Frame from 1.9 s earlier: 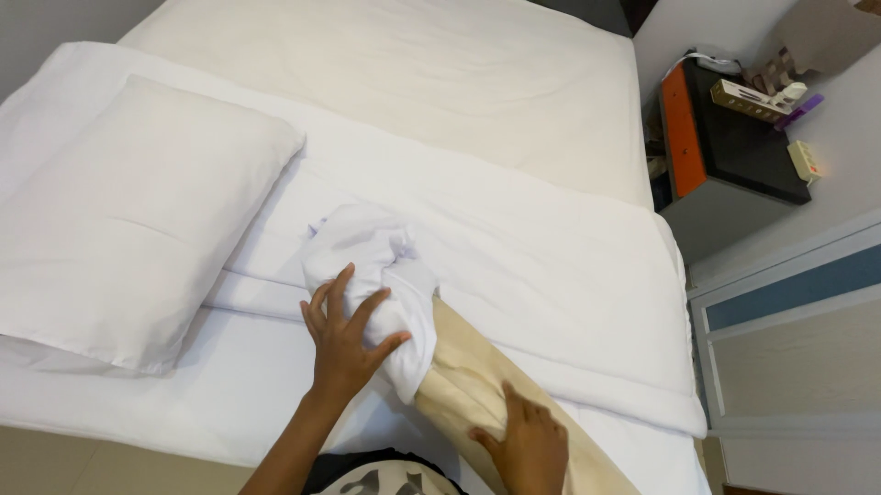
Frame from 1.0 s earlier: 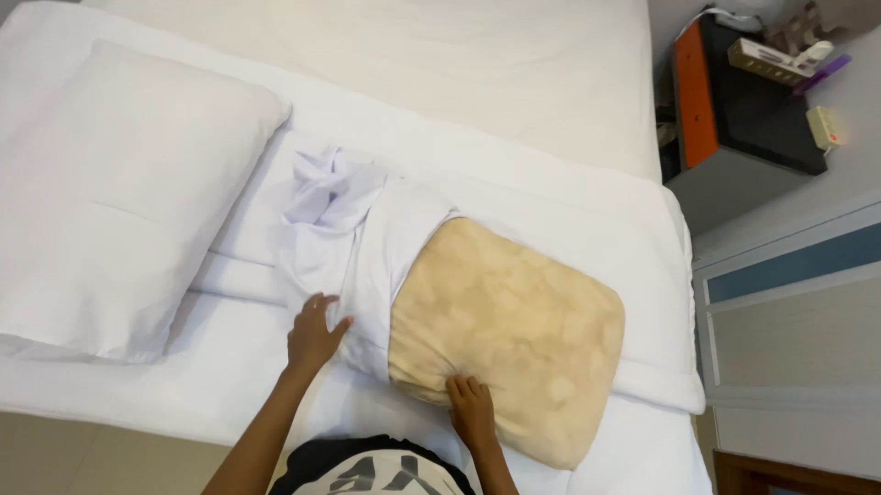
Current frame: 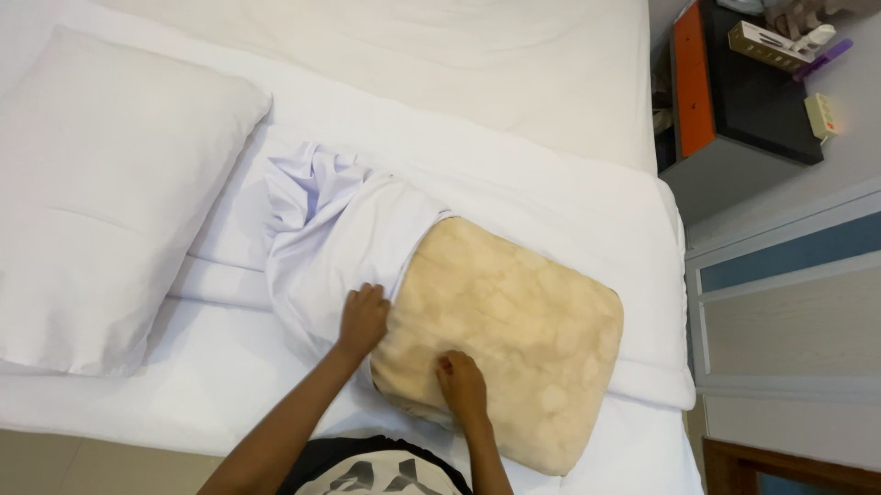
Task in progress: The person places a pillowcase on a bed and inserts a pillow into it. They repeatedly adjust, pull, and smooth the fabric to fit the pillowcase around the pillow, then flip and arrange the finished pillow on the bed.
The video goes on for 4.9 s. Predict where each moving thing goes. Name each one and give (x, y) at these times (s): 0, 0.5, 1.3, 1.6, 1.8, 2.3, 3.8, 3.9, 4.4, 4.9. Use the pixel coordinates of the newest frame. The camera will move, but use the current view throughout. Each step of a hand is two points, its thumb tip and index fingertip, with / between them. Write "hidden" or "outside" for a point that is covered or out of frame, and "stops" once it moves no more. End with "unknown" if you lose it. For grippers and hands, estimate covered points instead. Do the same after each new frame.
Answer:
beige pillow: (482, 330) (498, 334) (499, 341) (484, 341) (483, 333) (480, 346) (514, 438) (514, 445) (532, 467) (519, 375)
white pillowcase: (344, 247) (350, 267) (366, 260) (355, 251) (359, 253) (354, 265) (269, 342) (261, 341) (277, 361) (347, 246)
left hand: (384, 312)/(384, 313) (372, 390)/(362, 387) (401, 377)/(395, 374) (376, 366)/(369, 335) (379, 401)/(388, 352) (425, 312)/(427, 278) (413, 357)/(376, 361) (406, 370)/(370, 369) (445, 360)/(429, 383) (420, 387)/(393, 389)
right hand: (438, 368)/(442, 358) (447, 447)/(462, 403) (452, 366)/(458, 372) (507, 334)/(541, 313) (514, 278)/(553, 261) (485, 293)/(514, 278) (434, 419)/(434, 388) (433, 422)/(435, 398) (452, 417)/(447, 405) (454, 393)/(455, 397)

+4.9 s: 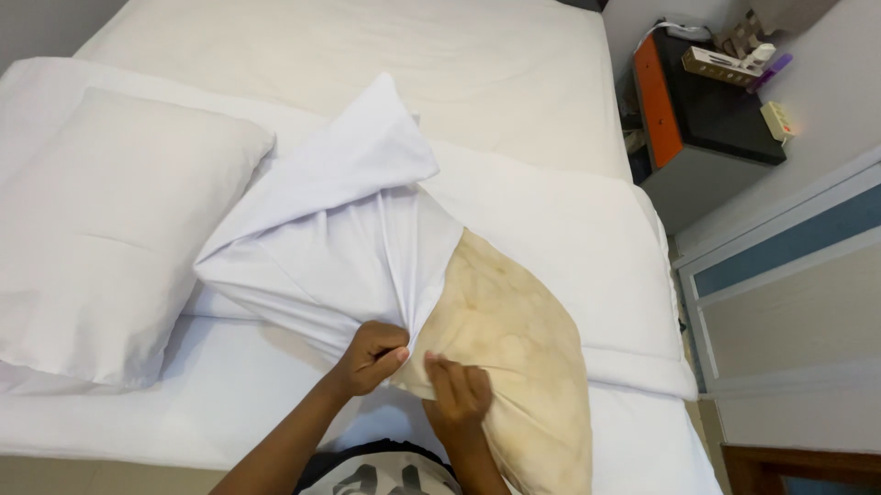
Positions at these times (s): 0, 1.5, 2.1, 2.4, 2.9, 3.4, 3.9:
beige pillow: (496, 337) (446, 348) (487, 356) (492, 375) (490, 355) (464, 363) (440, 362)
white pillowcase: (337, 234) (311, 256) (321, 237) (330, 244) (344, 253) (342, 269) (343, 245)
left hand: (406, 353)/(383, 361) (351, 272)/(344, 260) (467, 269)/(454, 282) (485, 261)/(470, 277) (405, 364)/(391, 331) (347, 374)/(344, 374) (429, 321)/(423, 334)
right hand: (437, 357)/(438, 358) (450, 266)/(470, 260) (436, 309)/(457, 304) (440, 323)/(473, 328) (440, 332)/(462, 311) (390, 405)/(391, 371) (451, 304)/(479, 300)

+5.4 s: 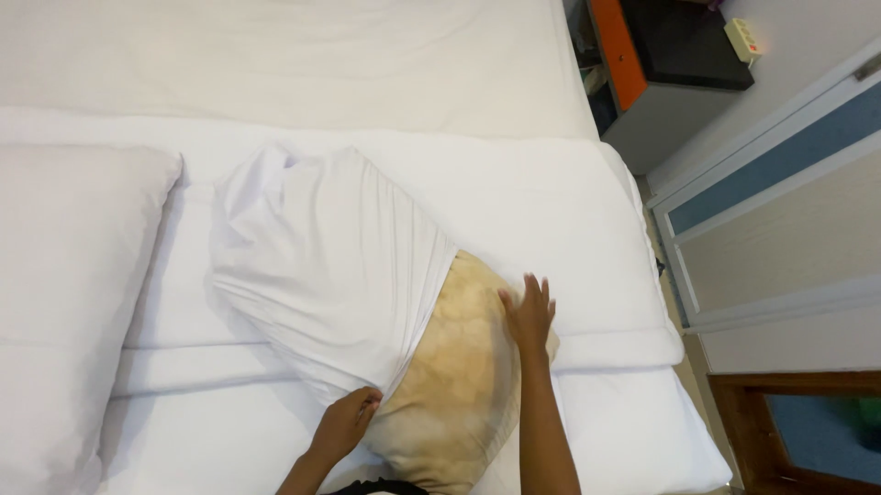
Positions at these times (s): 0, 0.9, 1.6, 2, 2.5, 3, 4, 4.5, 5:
beige pillow: (447, 364) (470, 449) (443, 368) (458, 365) (468, 355) (444, 360) (475, 372) (439, 382) (444, 337)
white pillowcase: (337, 268) (287, 305) (349, 270) (345, 267) (352, 258) (326, 266) (344, 294) (329, 292) (283, 284)
left hand: (377, 405)/(379, 396) (434, 350)/(413, 358) (360, 394)/(318, 362) (348, 346)/(347, 354) (393, 336)/(387, 339) (370, 379)/(365, 388) (404, 420)/(404, 427) (371, 451)/(351, 434) (403, 403)/(402, 380)
right hand: (499, 292)/(528, 276) (404, 415)/(405, 405) (481, 424)/(529, 404) (436, 454)/(499, 399) (445, 408)/(459, 396) (403, 411)/(416, 397) (408, 415)/(413, 394) (475, 303)/(502, 314) (429, 328)/(469, 328)

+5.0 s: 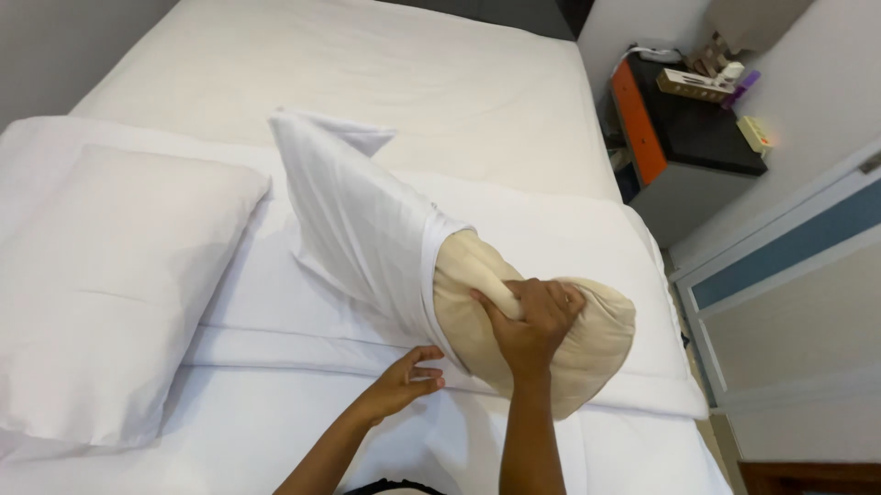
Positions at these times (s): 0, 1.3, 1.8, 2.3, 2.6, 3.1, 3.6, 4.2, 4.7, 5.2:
beige pillow: (489, 296) (482, 409) (530, 337) (499, 340) (493, 341) (486, 339) (533, 317) (445, 357) (470, 344) (456, 354)
white pillowcase: (369, 234) (339, 346) (360, 327) (356, 301) (341, 310) (349, 308) (406, 203) (386, 251) (396, 251) (388, 249)
left hand: (437, 375)/(436, 359) (472, 380)/(436, 385) (521, 364)/(504, 381) (425, 276)/(403, 286) (466, 258)/(455, 273) (466, 271)/(458, 282) (478, 304)/(471, 326) (370, 361)/(357, 350) (401, 355)/(397, 363) (411, 420)/(386, 367)
right hand: (477, 288)/(511, 290) (550, 392)/(572, 380) (544, 331)/(549, 329) (540, 354)/(557, 340) (515, 371)/(531, 349) (498, 312)/(523, 312) (505, 390)/(508, 378) (420, 442)/(451, 441) (406, 382)/(402, 386) (474, 402)/(465, 399)

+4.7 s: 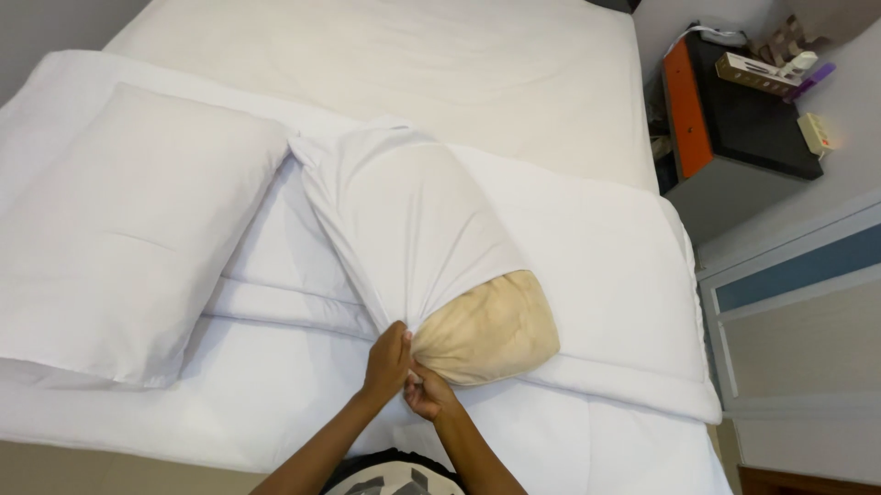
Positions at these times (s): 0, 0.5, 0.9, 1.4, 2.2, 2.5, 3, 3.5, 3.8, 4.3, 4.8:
beige pillow: (479, 326) (464, 334) (436, 352) (436, 361) (480, 380) (445, 387) (481, 341) (515, 339) (477, 364) (474, 400) (447, 410)
white pillowcase: (409, 227) (401, 225) (391, 238) (385, 233) (429, 248) (427, 259) (437, 221) (440, 230) (439, 250) (428, 266) (407, 286)
left hand: (409, 333)/(404, 340) (415, 397)/(393, 344) (344, 359)/(348, 336) (482, 265)/(477, 259) (483, 388)/(500, 357) (368, 364)/(323, 343) (444, 306)/(439, 288) (425, 328)/(426, 337) (390, 311)/(386, 322) (502, 369)/(507, 347) (526, 332)/(508, 342)
right hand: (412, 358)/(409, 361) (480, 383)/(470, 379) (523, 317)/(544, 309) (451, 364)/(491, 344) (523, 367)/(557, 379) (449, 426)/(452, 443) (469, 410)/(483, 368) (436, 340)/(455, 320) (444, 400)/(456, 390) (540, 368)/(533, 372) (482, 383)/(488, 377)

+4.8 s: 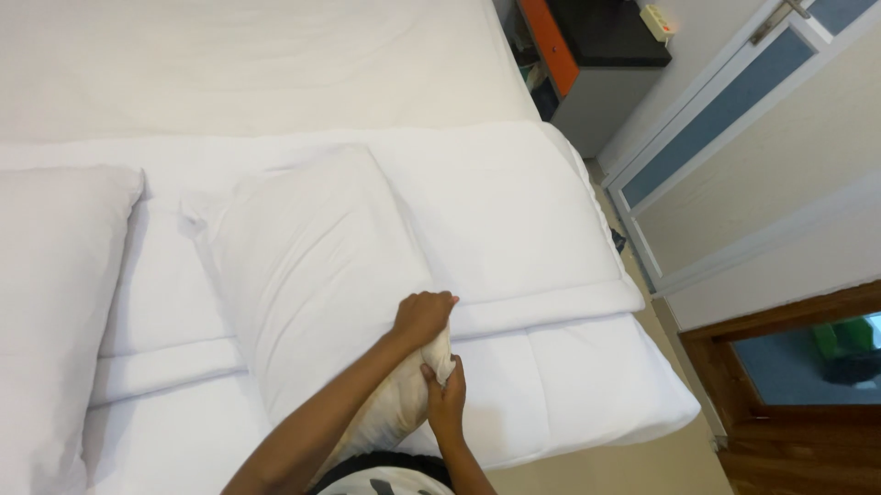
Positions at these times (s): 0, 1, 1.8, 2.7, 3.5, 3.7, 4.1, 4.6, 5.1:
beige pillow: (399, 399) (407, 398) (506, 331) (356, 348) (360, 348) (345, 360) (356, 367) (383, 369) (418, 375)
white pillowcase: (324, 289) (353, 271) (386, 265) (320, 314) (323, 317) (310, 326) (325, 330) (327, 324) (393, 309)
left hand: (457, 298)/(443, 312) (352, 372)/(308, 334) (336, 397)/(330, 383) (311, 262)/(300, 256) (293, 276)/(290, 284) (285, 285)/(278, 269) (298, 274)/(296, 272) (346, 343)/(335, 331) (359, 299)/(327, 257)
right hand: (427, 361)/(432, 353) (516, 405)/(519, 405) (376, 346)/(387, 302) (390, 284)/(413, 275) (375, 292)/(382, 289) (379, 300)/(385, 297) (380, 315)/(392, 307) (390, 294)/(392, 262) (508, 341)/(500, 330)

